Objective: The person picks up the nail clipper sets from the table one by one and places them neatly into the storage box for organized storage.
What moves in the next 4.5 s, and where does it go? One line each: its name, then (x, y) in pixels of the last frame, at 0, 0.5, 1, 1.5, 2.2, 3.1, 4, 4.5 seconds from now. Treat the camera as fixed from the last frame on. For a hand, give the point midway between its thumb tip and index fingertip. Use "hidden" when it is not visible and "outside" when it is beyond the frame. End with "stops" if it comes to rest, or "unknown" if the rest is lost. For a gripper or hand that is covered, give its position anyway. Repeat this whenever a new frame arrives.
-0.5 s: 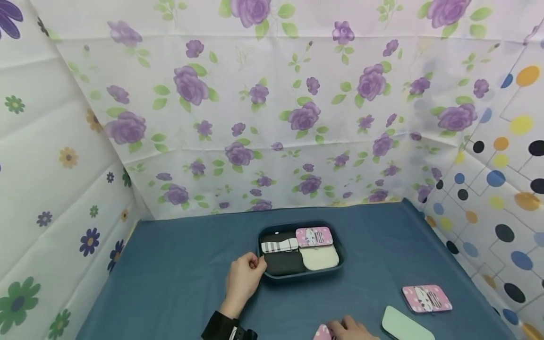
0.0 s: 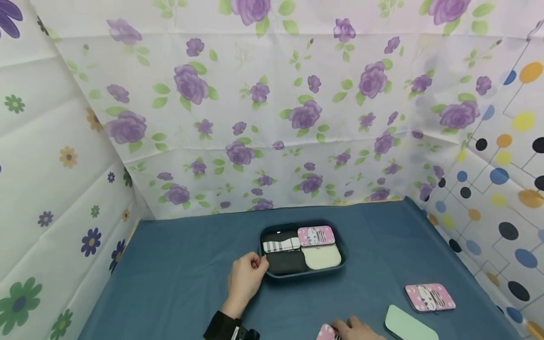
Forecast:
pink cartoon nail clipper case: hidden hidden (345, 290) (339, 249) (323, 246) (320, 255) stops

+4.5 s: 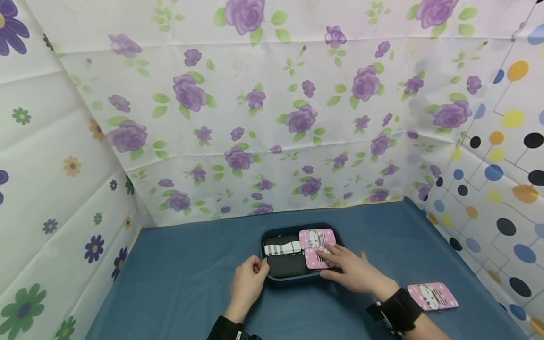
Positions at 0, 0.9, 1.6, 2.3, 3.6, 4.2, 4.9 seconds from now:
pink cartoon nail clipper case: (321, 258) (312, 245) stops
pink cartoon nail clipper case: (433, 297) (433, 297) (422, 294) (423, 298) (423, 297) (428, 297) (416, 283)
right hand: (315, 259) (365, 309) (403, 308) (417, 300) (416, 299) (422, 301) (410, 285)

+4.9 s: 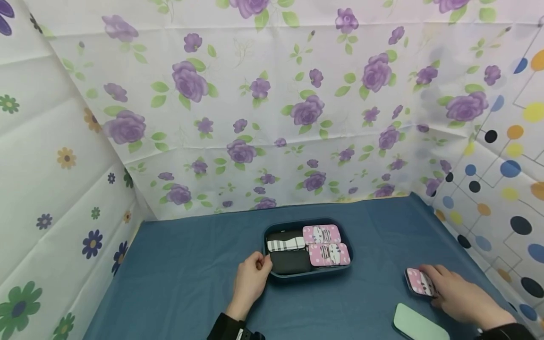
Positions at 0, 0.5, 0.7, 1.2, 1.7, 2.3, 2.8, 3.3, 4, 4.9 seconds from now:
pink cartoon nail clipper case: (423, 282) (390, 250) (369, 248) (321, 245) (298, 242) (291, 241) (291, 237) (288, 238) (281, 238) (282, 238)
right hand: (416, 283) (385, 252) (363, 248) (318, 243) (296, 240) (288, 238) (288, 237) (286, 238) (278, 238) (283, 238)

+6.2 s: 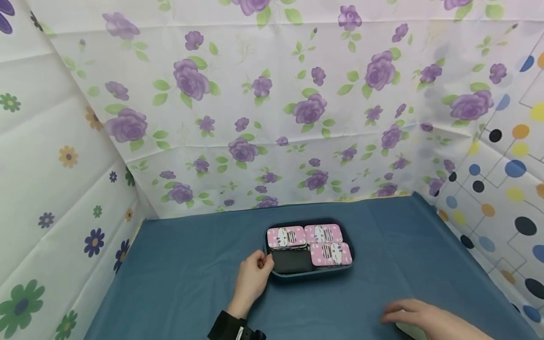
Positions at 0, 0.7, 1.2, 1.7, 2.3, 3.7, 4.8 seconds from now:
mint green nail clipper case: (413, 331) (404, 319) (405, 318) (409, 320) (404, 313) (306, 256) (293, 261)
right hand: (383, 329) outside (389, 339) (393, 319) (386, 308) (297, 257) (289, 253)

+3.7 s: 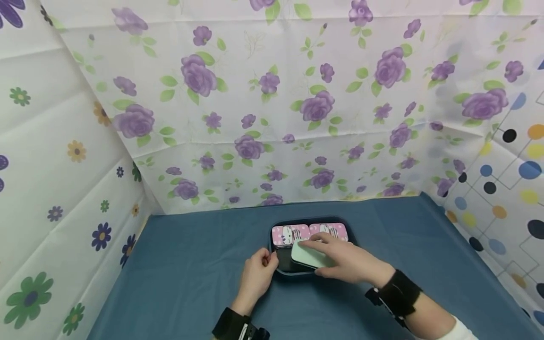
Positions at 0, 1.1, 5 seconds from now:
mint green nail clipper case: (312, 255) (299, 259) (298, 258)
right hand: (302, 256) (294, 252) (379, 320)

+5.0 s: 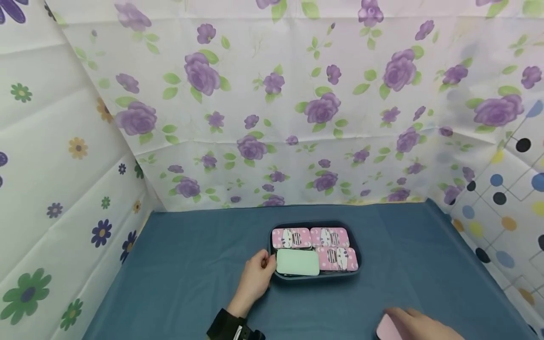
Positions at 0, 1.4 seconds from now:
plain pale pink nail clipper case: (389, 330) (326, 233)
right hand: (378, 329) (315, 234)

